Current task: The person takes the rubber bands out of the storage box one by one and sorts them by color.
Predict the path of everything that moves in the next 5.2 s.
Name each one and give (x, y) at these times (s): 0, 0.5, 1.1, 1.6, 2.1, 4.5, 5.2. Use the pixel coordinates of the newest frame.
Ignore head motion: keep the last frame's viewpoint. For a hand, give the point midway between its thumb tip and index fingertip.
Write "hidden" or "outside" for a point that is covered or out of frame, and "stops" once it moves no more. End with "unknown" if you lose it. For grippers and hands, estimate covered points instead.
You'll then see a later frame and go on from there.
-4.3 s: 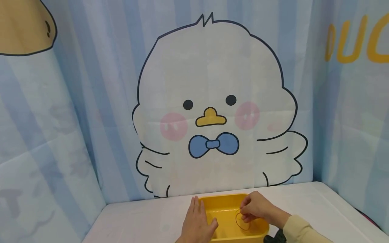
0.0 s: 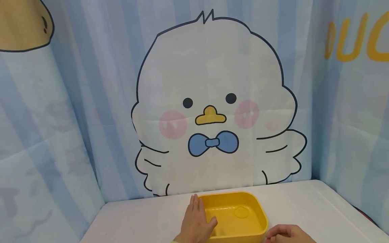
right hand: (267, 237) (267, 225) (261, 210) (253, 205) (246, 202) (242, 204) (243, 208)

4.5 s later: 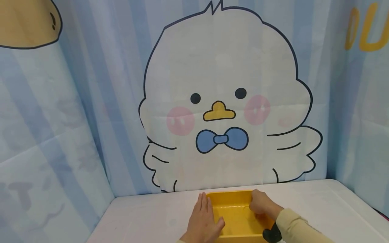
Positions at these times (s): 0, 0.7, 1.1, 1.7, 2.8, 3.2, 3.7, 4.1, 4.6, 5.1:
yellow rubber band: hidden hidden hidden (243, 217) (244, 217) (246, 219) (246, 219) (246, 220) (246, 222) (245, 228)
right hand: (252, 203) (252, 208) (252, 211) (251, 211) (246, 209) (246, 207) (246, 207) (248, 208) (248, 213) (247, 221)

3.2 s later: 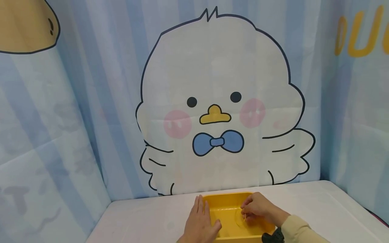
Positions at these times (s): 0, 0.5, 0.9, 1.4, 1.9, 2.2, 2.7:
yellow rubber band: (242, 220) (242, 220) (242, 221) (242, 223) (241, 229) (242, 239) hidden
right hand: (242, 208) (242, 208) (244, 209) (244, 214) (243, 222) (243, 231) outside

